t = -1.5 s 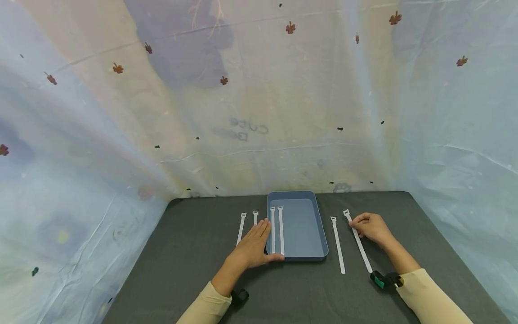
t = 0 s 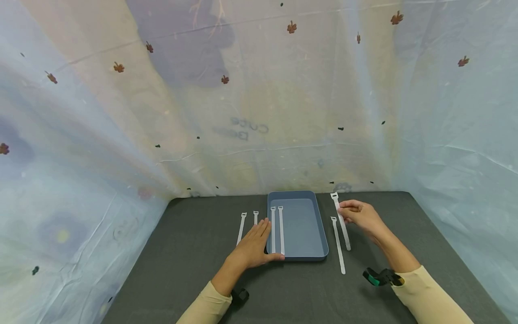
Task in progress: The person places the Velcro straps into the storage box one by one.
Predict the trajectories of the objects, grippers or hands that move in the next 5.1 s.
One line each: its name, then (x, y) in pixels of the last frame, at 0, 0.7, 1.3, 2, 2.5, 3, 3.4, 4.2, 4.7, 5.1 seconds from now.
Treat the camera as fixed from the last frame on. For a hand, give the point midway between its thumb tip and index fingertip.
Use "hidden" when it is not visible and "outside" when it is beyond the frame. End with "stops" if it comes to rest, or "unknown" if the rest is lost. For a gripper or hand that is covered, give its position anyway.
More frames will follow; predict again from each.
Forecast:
white Velcro strap: (342, 221) (327, 213) (306, 218) (295, 223) (294, 222) (291, 222) (290, 225) stops
right hand: (336, 209) (323, 202) (303, 208) (293, 212) (290, 207) (287, 208) (286, 210) (286, 216) stops

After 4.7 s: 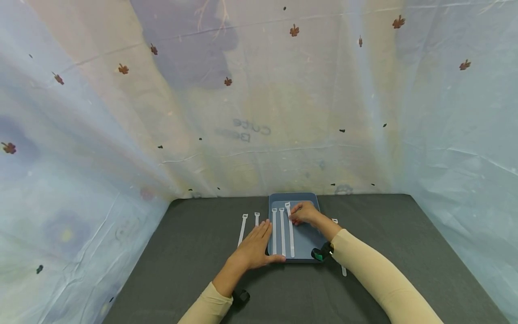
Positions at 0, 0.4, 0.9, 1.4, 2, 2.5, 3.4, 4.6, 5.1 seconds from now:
white Velcro strap: (344, 270) (344, 270) (344, 270) (344, 270) (344, 270) (344, 270) (344, 270) (347, 245) (346, 246)
right hand: (288, 218) (288, 219) (288, 219) (287, 219) (292, 212) (303, 210) (329, 217) (337, 228) (336, 228)

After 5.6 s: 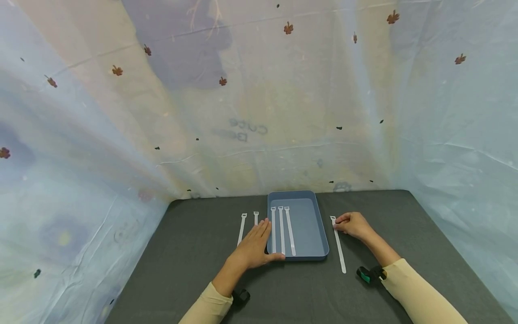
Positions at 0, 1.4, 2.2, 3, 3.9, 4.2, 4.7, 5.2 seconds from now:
white Velcro strap: (338, 245) (339, 245) (344, 246) (339, 236) (330, 222) (326, 216) (316, 217) (306, 224)
right hand: (334, 226) (334, 227) (334, 227) (329, 216) (325, 207) (323, 204) (313, 206) (304, 213)

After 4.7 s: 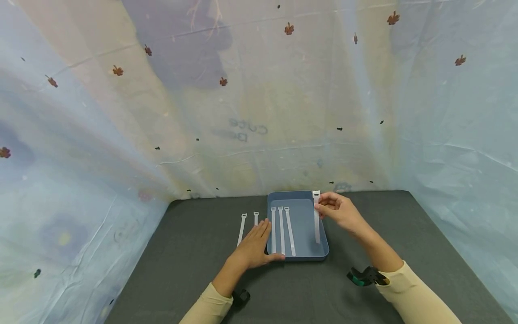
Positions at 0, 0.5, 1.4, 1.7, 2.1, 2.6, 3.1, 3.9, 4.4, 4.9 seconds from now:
white Velcro strap: (316, 218) (307, 224) (304, 224) (304, 221) (302, 223) (299, 226) (299, 228) stops
right hand: (314, 207) (305, 213) (301, 209) (301, 204) (297, 204) (294, 208) (294, 211) (294, 215) stops

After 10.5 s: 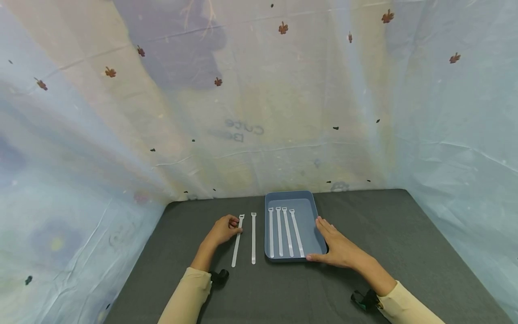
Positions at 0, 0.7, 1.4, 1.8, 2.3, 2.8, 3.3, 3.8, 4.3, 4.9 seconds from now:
white Velcro strap: (237, 240) (237, 241) (237, 239) (237, 239) (237, 238) (241, 233) (248, 224) (264, 212) (280, 212) (295, 216)
left hand: (236, 227) (236, 229) (236, 231) (236, 232) (237, 231) (241, 226) (246, 218) (261, 207) (277, 209) (290, 209)

